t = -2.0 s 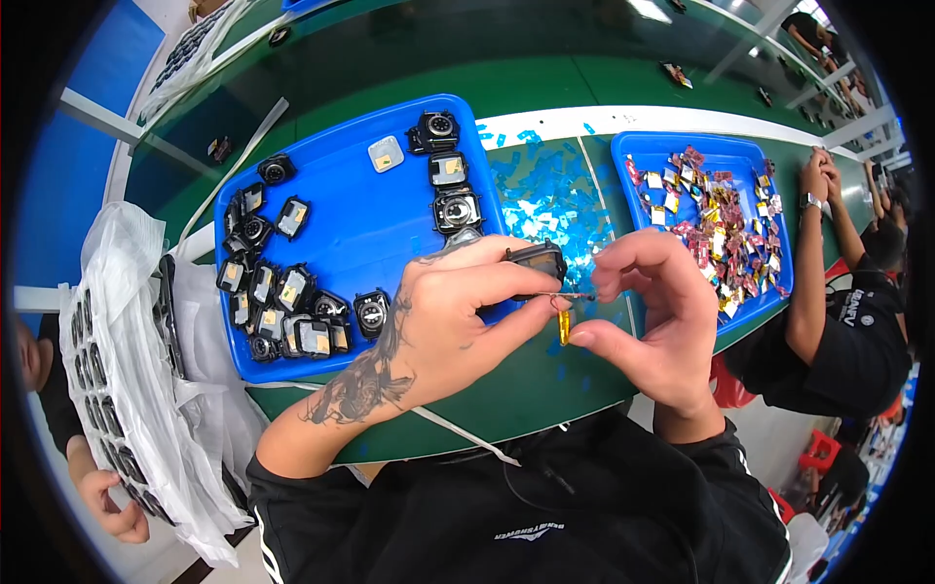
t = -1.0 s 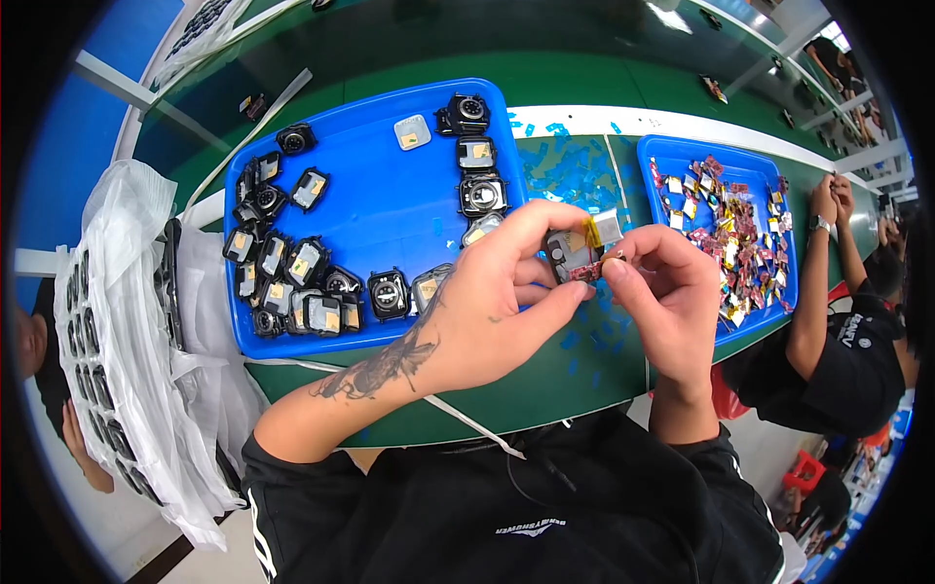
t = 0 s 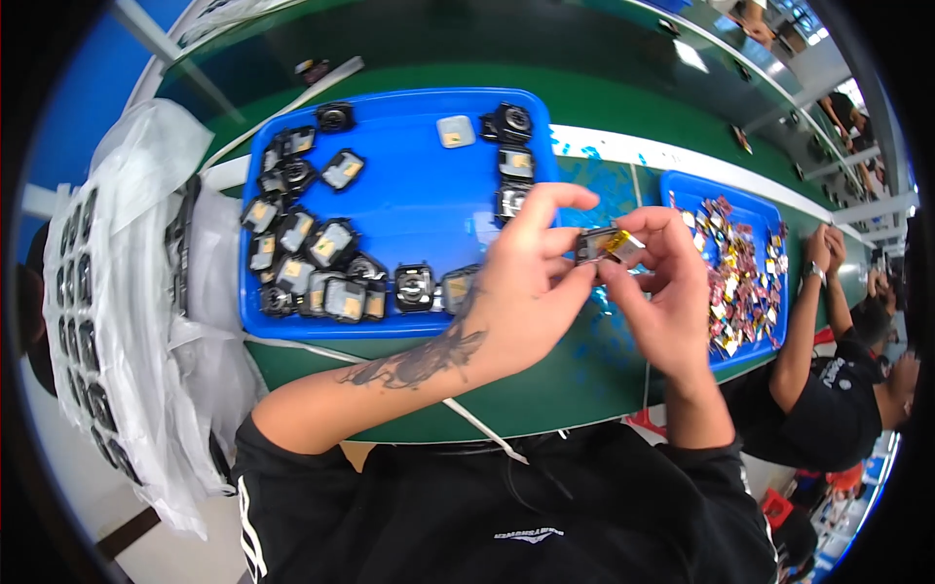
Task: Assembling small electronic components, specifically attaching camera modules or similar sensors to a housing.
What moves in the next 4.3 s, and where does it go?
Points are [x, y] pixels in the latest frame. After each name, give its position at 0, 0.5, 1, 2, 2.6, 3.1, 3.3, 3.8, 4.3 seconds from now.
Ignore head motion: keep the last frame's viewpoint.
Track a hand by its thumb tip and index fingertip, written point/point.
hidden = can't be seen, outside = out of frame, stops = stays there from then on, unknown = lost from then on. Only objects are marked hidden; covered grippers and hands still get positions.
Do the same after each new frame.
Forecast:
black watch housing: [593, 245] [622, 100] [699, 109] stops
red circuit board with battery: [618, 247] [620, 90] [699, 100] stops
black watch housing: [511, 121] [511, 121] [498, 132] [537, 170] [574, 220] [589, 220] [593, 230] [591, 248] [577, 248]
red circuit board with battery: hidden hidden hidden [701, 229] [596, 281] [628, 275] [628, 281] [627, 290] [621, 265]
left hand: [592, 268]/[589, 204] [481, 199]/[505, 149] [468, 131]/[478, 104] [546, 175]/[549, 165] [585, 214]/[580, 199] [607, 281]/[623, 259] [606, 295]/[619, 272] [600, 289]/[612, 273] [605, 283]/[610, 265]
right hand: [605, 268]/[622, 227] [617, 115]/[633, 95] [514, 148]/[511, 122] [703, 223]/[704, 221] [628, 291]/[637, 269] [629, 279]/[648, 261] [636, 282]/[650, 261] [638, 268]/[630, 281] [636, 268]/[635, 241]

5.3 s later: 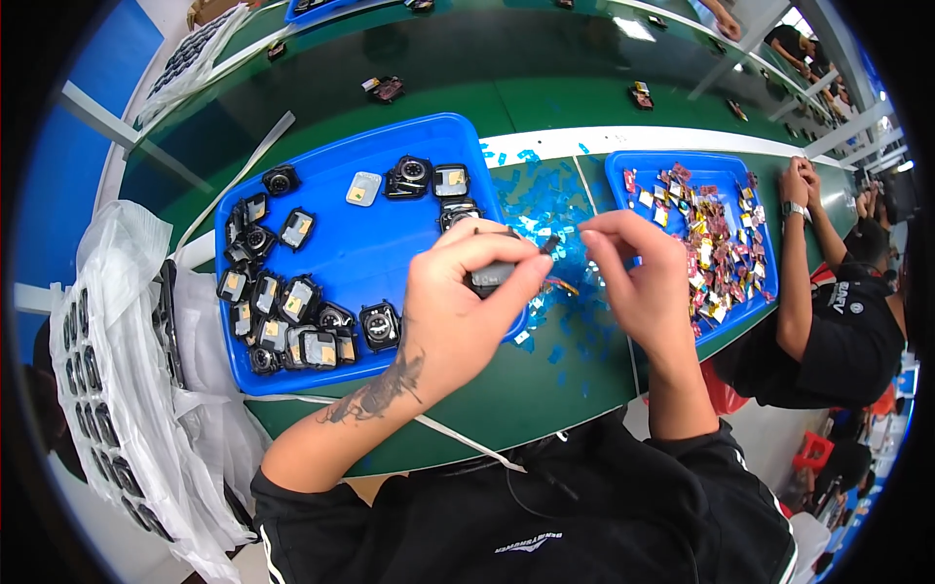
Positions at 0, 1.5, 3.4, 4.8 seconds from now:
black watch housing: [494, 273] [501, 219] [536, 228] [553, 249]
red circuit board with battery: [548, 263] [554, 251] [538, 289] [583, 293]
left hand: [545, 273]/[541, 258] [498, 238]/[492, 170] [527, 263]/[526, 198] [540, 290]/[571, 260]
right hand: [594, 241]/[587, 228] [589, 255]/[590, 242] [546, 253]/[545, 240] [605, 287]/[599, 270]

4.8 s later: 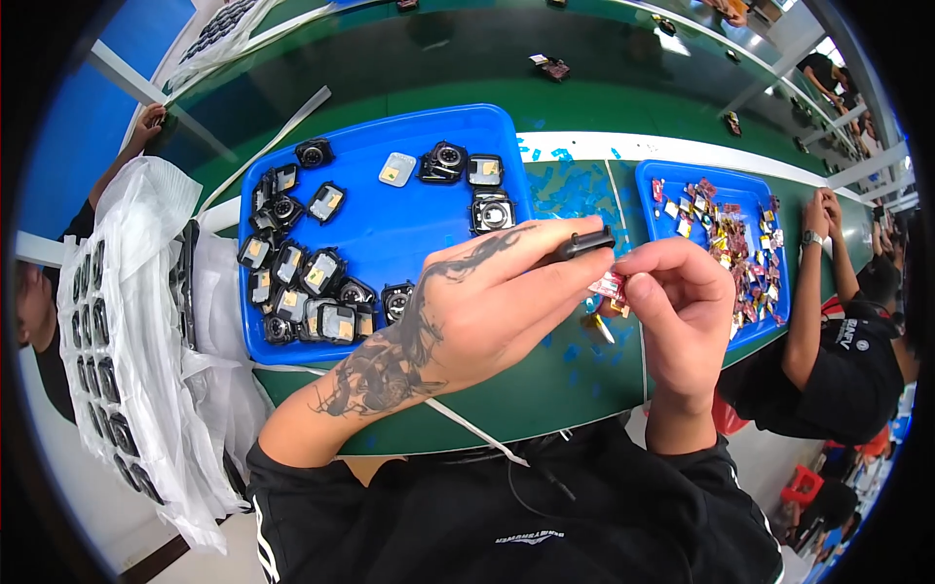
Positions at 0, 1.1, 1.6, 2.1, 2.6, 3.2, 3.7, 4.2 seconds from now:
black watch housing: [583, 244] [582, 238] [570, 241] [569, 235] [578, 239] [533, 231] [454, 225] [535, 84]
red circuit board with battery: [608, 289] [601, 257] [586, 264] [586, 265] [600, 260] [564, 243] [484, 230] [535, 72]
left hand: [567, 283]/[600, 256] [550, 255]/[578, 206] [550, 259]/[544, 195] [550, 251]/[549, 200] [564, 278]/[551, 207] [566, 264]/[543, 202] [544, 225]/[523, 171] [445, 189]/[470, 128]
right hand: [629, 286]/[625, 269] [613, 283]/[625, 269] [608, 286]/[616, 277] [604, 276]/[624, 240] [596, 275]/[627, 233] [576, 255]/[591, 220] [558, 218]/[565, 198] [557, 91]/[563, 93]

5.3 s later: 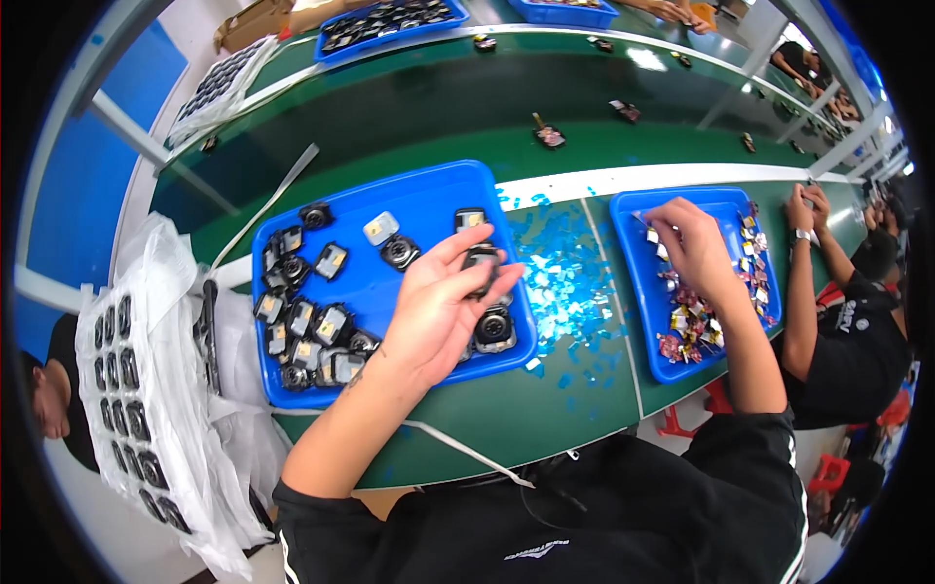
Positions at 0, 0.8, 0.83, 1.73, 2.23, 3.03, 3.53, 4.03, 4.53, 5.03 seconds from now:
black watch housing: [481, 270] [519, 302] [520, 302] [509, 308] [526, 292] [535, 282] [546, 277] [546, 282] [541, 281] [553, 295]
red circuit board with battery: [652, 234] [545, 302] [545, 302] [533, 290] [559, 301] [537, 303] [537, 308] [536, 317] [555, 317] [566, 319]
left hand: [485, 257]/[490, 234] [554, 319]/[553, 306] [552, 317]/[552, 304] [549, 301]/[552, 295] [543, 298]/[555, 269] [541, 306]/[542, 250] [547, 315]/[548, 254] [545, 318]/[547, 258] [537, 309]/[540, 256] [536, 319]/[561, 294]
right hand: [658, 230]/[651, 221] [574, 289]/[575, 281] [574, 286]/[575, 278] [592, 320]/[586, 305] [611, 304]/[617, 282] [564, 296]/[565, 283] [560, 294]/[562, 279] [555, 296]/[562, 288] [582, 318]/[596, 298] [592, 315]/[592, 298]

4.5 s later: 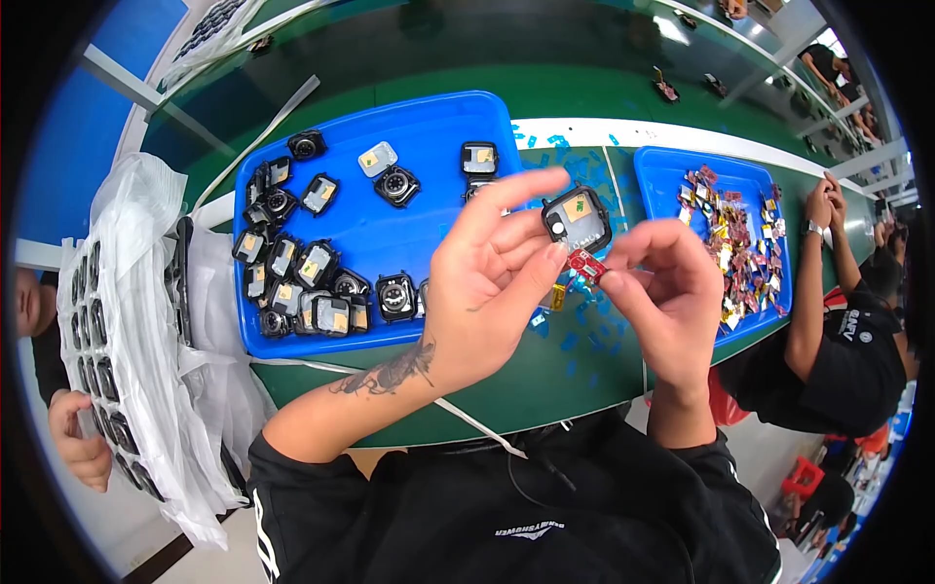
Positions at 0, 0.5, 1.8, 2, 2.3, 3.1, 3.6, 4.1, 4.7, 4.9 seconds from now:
black watch housing: [576, 220] [585, 240] [449, 167] [581, 74] [630, 84] stops
red circuit board with battery: [586, 267] [599, 272] [439, 183] [566, 69] [619, 83] stops
black watch housing: [396, 185] [396, 185] [396, 185] [411, 187] [429, 188] [503, 196] [500, 194] [536, 244] stops
red circuit board with battery: hidden hidden hidden hidden hidden [704, 248] [686, 221] [574, 263] [588, 265] [581, 261]
left hand: [559, 257]/[568, 195] [553, 269]/[588, 243] [486, 190]/[497, 131] [417, 210]/[410, 169] [397, 180]/[396, 170] [505, 198]/[525, 163] [534, 229]/[549, 196] [574, 284]/[572, 278] [569, 286]/[575, 261] [566, 280]/[572, 259]
right hand: [608, 275]/[626, 254] [618, 273]/[620, 253] [592, 160]/[590, 113] [570, 89]/[582, 79] [621, 77]/[628, 70] [700, 252]/[709, 239] [709, 229]/[710, 231] [613, 274]/[606, 247] [598, 270]/[613, 258] [586, 259]/[603, 247]

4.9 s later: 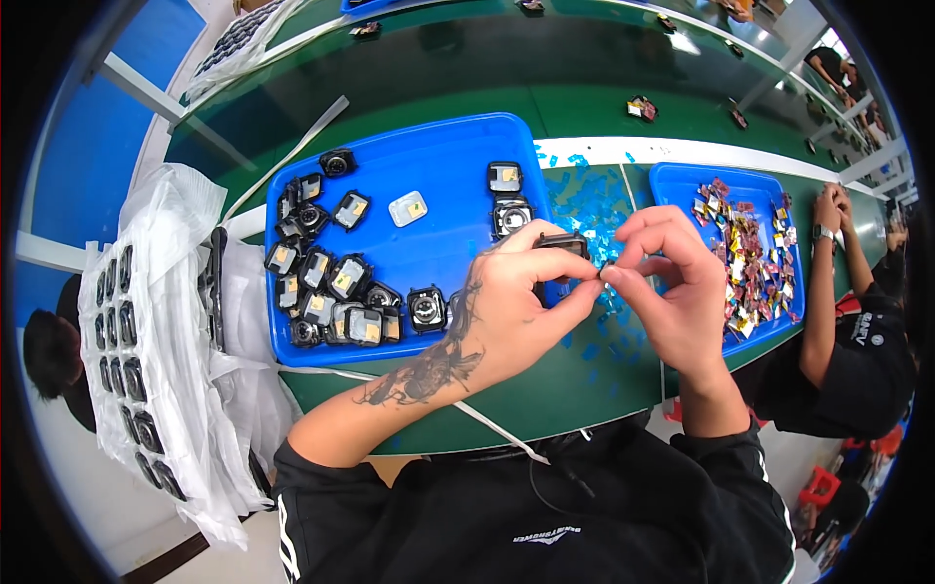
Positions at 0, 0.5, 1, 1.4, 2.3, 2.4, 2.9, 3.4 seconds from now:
black watch housing: [562, 255] [565, 264] [586, 279] [573, 237] [589, 245] [584, 244] [592, 236] [593, 282]
red circuit board with battery: [600, 274] [607, 274] [619, 305] [600, 268] [585, 286] [594, 283] [603, 281] [606, 277]
left hand: [587, 293]/[592, 273] [592, 295]/[597, 285] [601, 307]/[620, 294] [560, 262]/[570, 191] [576, 283]/[594, 222] [576, 275]/[583, 209] [582, 299]/[612, 266] [591, 287]/[598, 279]
right hand: [605, 273]/[620, 261] [616, 275]/[604, 246] [631, 295]/[624, 283] [618, 270]/[612, 245] [597, 261]/[613, 248] [615, 266]/[635, 249] [626, 279]/[632, 266] [629, 291]/[634, 282]

